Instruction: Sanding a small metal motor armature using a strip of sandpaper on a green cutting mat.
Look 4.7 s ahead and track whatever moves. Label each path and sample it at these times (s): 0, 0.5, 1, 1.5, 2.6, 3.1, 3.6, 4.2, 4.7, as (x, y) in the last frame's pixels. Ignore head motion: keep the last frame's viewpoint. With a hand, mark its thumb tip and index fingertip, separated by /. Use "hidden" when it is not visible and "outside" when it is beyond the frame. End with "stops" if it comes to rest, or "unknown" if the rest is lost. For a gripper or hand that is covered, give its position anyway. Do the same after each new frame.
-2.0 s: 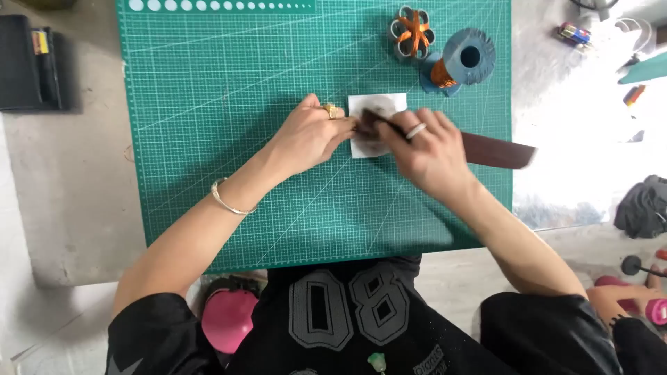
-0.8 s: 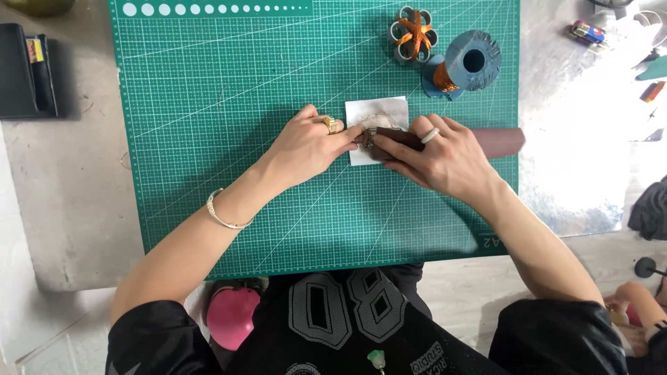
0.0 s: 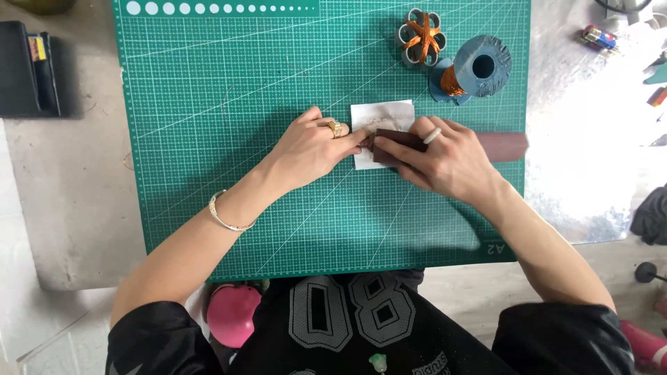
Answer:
dark red sandpaper strip: (451, 145) (467, 147) (457, 146) (457, 151) (451, 146) (465, 145) (456, 145) (463, 147) (454, 148)
right hand: (394, 162)/(380, 145) (411, 160)/(394, 145) (389, 165)/(377, 142) (393, 171)/(379, 144) (388, 166)/(373, 141) (402, 165)/(387, 140) (394, 163)/(382, 138) (401, 165)/(388, 139) (385, 158)/(371, 134)

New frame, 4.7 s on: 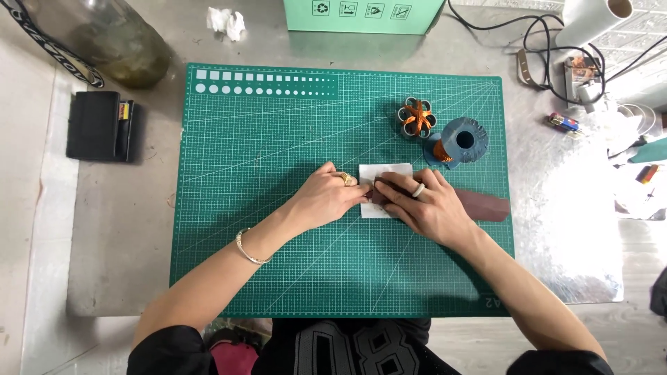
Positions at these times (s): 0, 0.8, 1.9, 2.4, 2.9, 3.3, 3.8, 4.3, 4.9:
dark red sandpaper strip: (443, 200) (443, 201) (444, 201) (453, 206) (443, 198) (444, 200) (452, 204) (457, 205) (458, 208)
right hand: (386, 206)/(374, 186) (387, 203)/(378, 187) (390, 206)/(378, 188) (400, 206)/(390, 189) (390, 204)/(377, 186) (390, 203)/(378, 186) (398, 205)/(389, 190) (403, 203)/(393, 186) (403, 206)/(395, 188)

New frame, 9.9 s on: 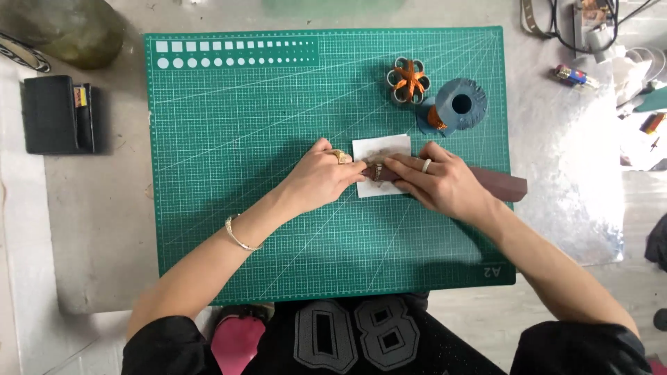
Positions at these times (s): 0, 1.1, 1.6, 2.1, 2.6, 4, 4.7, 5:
dark red sandpaper strip: (454, 179) (484, 193) (491, 188) (468, 185) (459, 175) (456, 172) (457, 172) (465, 173)
right hand: (395, 180)/(386, 164) (425, 190)/(427, 162) (452, 177)/(449, 150) (411, 187)/(402, 166) (407, 183)/(391, 168) (405, 184)/(390, 169) (407, 187)/(390, 169) (416, 187)/(399, 169)

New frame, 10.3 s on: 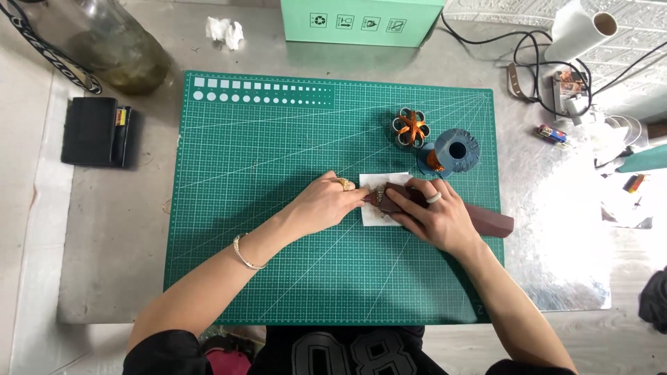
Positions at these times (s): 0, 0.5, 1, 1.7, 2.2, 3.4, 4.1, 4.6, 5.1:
dark red sandpaper strip: (447, 211) (452, 218) (453, 223) (458, 226) (459, 229) (456, 224) (452, 226) (452, 218) (458, 214)
right hand: (394, 215)/(389, 194) (395, 217)/(392, 195) (397, 223)/(396, 199) (401, 225)/(403, 204) (400, 225)/(403, 205) (400, 225)/(401, 200) (405, 221)/(399, 201) (410, 218)/(402, 199) (420, 216)/(408, 200)

